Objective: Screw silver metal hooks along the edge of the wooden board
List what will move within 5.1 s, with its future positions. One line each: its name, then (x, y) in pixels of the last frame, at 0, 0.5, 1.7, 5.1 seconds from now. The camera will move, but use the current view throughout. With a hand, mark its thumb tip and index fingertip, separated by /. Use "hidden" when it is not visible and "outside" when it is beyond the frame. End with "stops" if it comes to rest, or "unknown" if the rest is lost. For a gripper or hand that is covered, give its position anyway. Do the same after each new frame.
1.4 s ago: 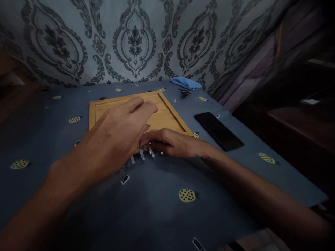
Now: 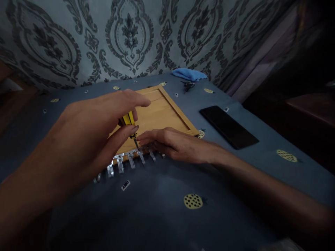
yellow and black screwdriver: (129, 124) (133, 126) (132, 133) hidden
left hand: (134, 124)/(149, 105) (136, 125)/(150, 108) (136, 137)/(148, 121) unknown
right hand: (156, 148)/(134, 144) (154, 146)/(135, 145) (162, 148)/(137, 152) (159, 147)/(136, 146)

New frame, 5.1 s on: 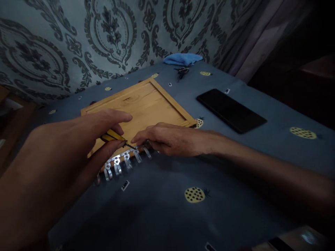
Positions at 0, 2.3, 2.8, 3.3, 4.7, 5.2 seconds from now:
yellow and black screwdriver: hidden hidden (125, 135) (122, 126) (123, 136) (121, 135)
right hand: (154, 143)/(130, 147) (154, 143)/(130, 144) (169, 131)/(147, 127) (192, 116)/(175, 110) (192, 116)/(176, 109) (193, 116)/(178, 110)

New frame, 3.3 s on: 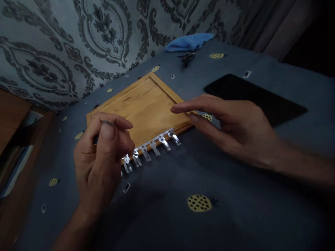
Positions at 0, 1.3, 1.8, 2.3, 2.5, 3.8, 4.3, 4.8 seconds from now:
yellow and black screwdriver: (97, 140) (105, 147) (107, 145) (109, 143) (108, 143) hidden hidden (106, 146)
left hand: (112, 113)/(130, 129) (119, 146)/(123, 135) unknown
right hand: (190, 116)/(169, 111) (189, 116)/(170, 109) (191, 115)/(172, 110) (193, 114)/(174, 109) (191, 115)/(173, 109) (180, 119)/(160, 117) (150, 133)/(132, 134) (146, 138)/(128, 138)

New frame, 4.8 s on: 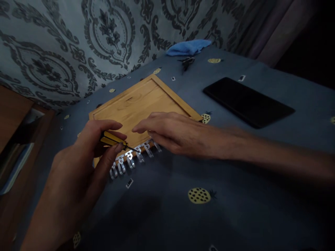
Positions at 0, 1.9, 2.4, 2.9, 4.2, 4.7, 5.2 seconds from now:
yellow and black screwdriver: (114, 140) (114, 139) (114, 141) (102, 142) (104, 144) (105, 145) (101, 146)
left hand: (119, 144)/(119, 127) (116, 142)/(117, 130) (118, 147)/(119, 132) (107, 147)/(106, 130) (108, 148)/(111, 132) (110, 150)/(112, 138) unknown
right hand: (150, 135)/(133, 135) (148, 145)/(126, 141) (148, 145)/(127, 142) (138, 148)/(121, 146) (142, 148)/(123, 147) (143, 148)/(125, 148) (142, 148)/(127, 150)

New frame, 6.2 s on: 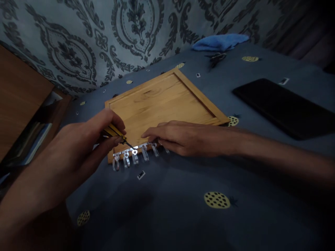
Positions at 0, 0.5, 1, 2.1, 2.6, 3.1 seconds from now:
yellow and black screwdriver: (116, 133) (110, 138) (114, 139) (102, 137) (104, 137) (101, 139)
left hand: (121, 137)/(124, 132) (114, 148)/(117, 136) (120, 144)/(122, 138) (107, 143)/(110, 141) (106, 140)/(110, 142) (103, 140)/(104, 146)
right hand: (159, 142)/(144, 142) (158, 142)/(143, 142) (159, 142)/(143, 143) (157, 142)/(144, 139) (156, 142)/(143, 140) (144, 143)/(131, 137)

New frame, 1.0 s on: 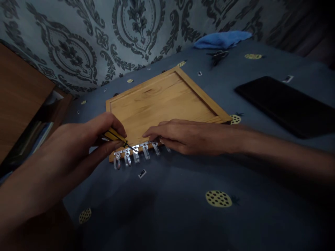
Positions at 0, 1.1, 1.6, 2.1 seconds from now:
yellow and black screwdriver: (116, 137) (103, 136) (105, 135) (102, 137)
left hand: (122, 142)/(123, 136) (108, 141)/(111, 140) (108, 138)/(111, 140) (104, 139)/(106, 144)
right hand: (160, 140)/(144, 142) (158, 141)/(145, 138) (158, 140)/(144, 138) (145, 141)/(132, 136)

